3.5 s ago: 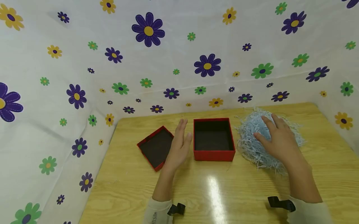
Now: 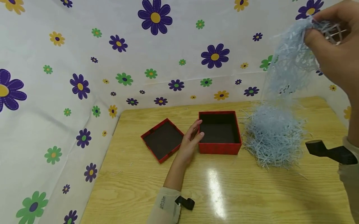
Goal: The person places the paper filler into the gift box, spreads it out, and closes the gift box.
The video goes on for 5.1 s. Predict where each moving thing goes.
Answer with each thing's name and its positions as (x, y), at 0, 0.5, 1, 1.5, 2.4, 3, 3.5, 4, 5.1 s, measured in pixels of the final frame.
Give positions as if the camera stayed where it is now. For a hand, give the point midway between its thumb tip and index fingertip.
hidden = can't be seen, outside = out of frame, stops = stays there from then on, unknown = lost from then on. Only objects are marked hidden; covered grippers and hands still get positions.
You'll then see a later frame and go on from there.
light blue shredded paper filler: hidden (244, 79) (223, 116) (218, 126) (270, 137) (270, 136) (281, 119) (291, 102) (246, 66)

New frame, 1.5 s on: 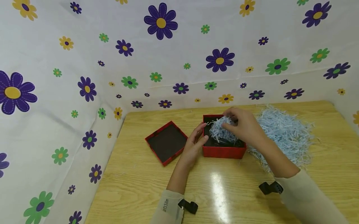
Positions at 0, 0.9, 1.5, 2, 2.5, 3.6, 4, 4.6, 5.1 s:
light blue shredded paper filler: (223, 129) (275, 141) (276, 140) (287, 123) (297, 105) (251, 70) (229, 94) (222, 130) (218, 134)
right hand: (222, 120) (292, 117) (289, 124) (310, 106) (320, 83) (265, 48) (240, 77) (225, 119) (212, 133)

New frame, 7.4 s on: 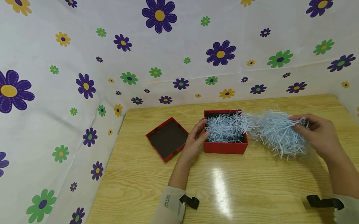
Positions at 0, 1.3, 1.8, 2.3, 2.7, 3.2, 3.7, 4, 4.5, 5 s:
light blue shredded paper filler: (279, 133) (239, 110) (222, 125) (225, 124) (226, 123) (223, 126) (221, 127) (222, 127) (225, 126) (225, 126)
right hand: (289, 122) (248, 94) (223, 113) (234, 113) (245, 111) (213, 125) (211, 129) (220, 120) (239, 114) (240, 111)

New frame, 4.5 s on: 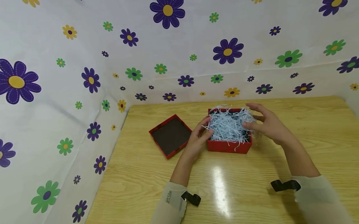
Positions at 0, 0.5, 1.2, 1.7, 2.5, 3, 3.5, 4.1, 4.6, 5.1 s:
right hand: (245, 113) (246, 111) (215, 128) (229, 118) (252, 131) (256, 133) (262, 118) (249, 103) (234, 121) (230, 122)

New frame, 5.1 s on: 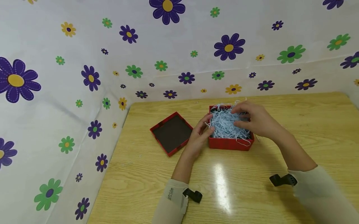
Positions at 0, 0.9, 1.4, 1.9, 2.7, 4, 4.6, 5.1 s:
right hand: (231, 119) (225, 117) (243, 105) (241, 109) (223, 123) (215, 131) (224, 118) (219, 119)

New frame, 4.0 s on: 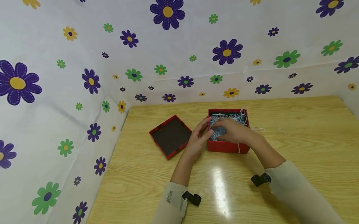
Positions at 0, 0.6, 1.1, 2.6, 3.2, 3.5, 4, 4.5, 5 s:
right hand: (214, 133) (223, 121) (218, 122) (219, 120) (217, 122) (221, 117) (218, 120) (213, 130) (226, 117)

